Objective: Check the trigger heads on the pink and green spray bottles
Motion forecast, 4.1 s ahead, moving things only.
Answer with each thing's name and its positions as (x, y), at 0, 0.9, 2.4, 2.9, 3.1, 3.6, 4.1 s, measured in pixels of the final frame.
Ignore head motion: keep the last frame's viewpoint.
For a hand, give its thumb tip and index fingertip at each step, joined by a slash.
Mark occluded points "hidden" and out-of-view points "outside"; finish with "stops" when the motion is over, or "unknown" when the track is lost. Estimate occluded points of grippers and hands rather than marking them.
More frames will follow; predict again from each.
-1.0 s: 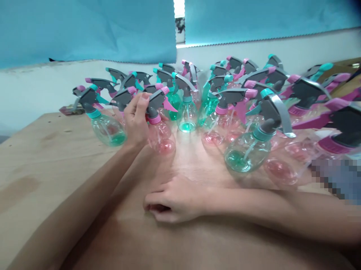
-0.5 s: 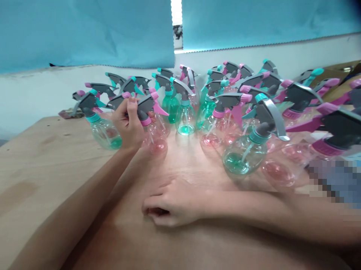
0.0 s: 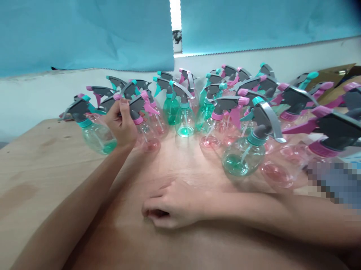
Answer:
green spray bottle with grey and teal trigger: (184, 115) (184, 115) (180, 115) (171, 132) (170, 136) (173, 139) (169, 145)
left hand: (121, 100)/(132, 109) (147, 107)/(142, 105) (188, 108)/(179, 104) (179, 120)/(176, 110) (180, 124)/(176, 113) (193, 131)/(194, 125) (195, 130)/(185, 133)

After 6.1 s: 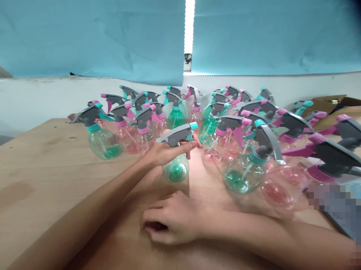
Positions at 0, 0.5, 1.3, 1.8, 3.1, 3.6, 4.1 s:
left hand: (199, 144)/(198, 148) (200, 144)/(189, 153) (199, 143)/(199, 146) (199, 144)/(199, 146) (201, 144)/(197, 148) (197, 141)/(187, 157) (198, 144)/(198, 149)

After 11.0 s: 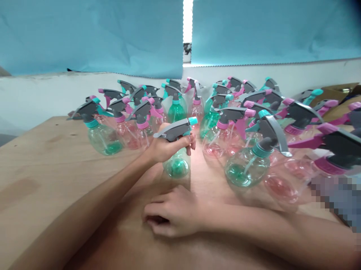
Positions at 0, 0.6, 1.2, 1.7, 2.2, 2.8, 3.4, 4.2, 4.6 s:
green spray bottle with grey and teal trigger: (176, 151) (177, 151) (179, 151) (179, 151) (179, 150) (179, 150) (180, 149) (182, 148) (183, 147)
left hand: (200, 139)/(190, 148) (202, 138)/(194, 145) (202, 137)/(195, 145) (201, 137)/(195, 144) (204, 138)/(196, 144) (203, 136)/(197, 143) (206, 138)/(199, 142) stops

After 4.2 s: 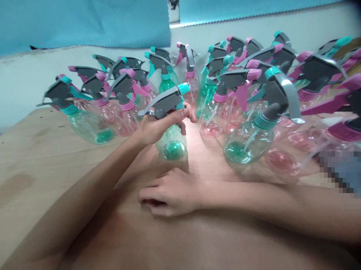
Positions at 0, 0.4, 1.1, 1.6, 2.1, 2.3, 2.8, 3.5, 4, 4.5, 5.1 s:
left hand: (197, 112)/(190, 119) (193, 111)/(190, 118) (198, 112)/(189, 121) (191, 113)/(179, 129) (194, 116)/(187, 124) (193, 115)/(188, 123) (194, 115)/(189, 123) (194, 113)/(190, 121) stops

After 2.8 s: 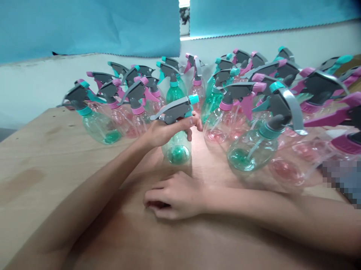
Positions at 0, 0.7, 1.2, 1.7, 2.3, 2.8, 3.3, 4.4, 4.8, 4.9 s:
green spray bottle with grey and teal trigger: (176, 134) (178, 133) (180, 131) (180, 132) (179, 132) (181, 131) stops
left hand: (202, 121)/(197, 128) (203, 120)/(198, 126) (201, 119)/(199, 124) (204, 119)/(197, 125) (203, 118)/(196, 125) (201, 118)/(200, 123) (198, 115)/(197, 122) (200, 116)/(201, 122) (199, 116)/(199, 122) (200, 115)/(198, 122)

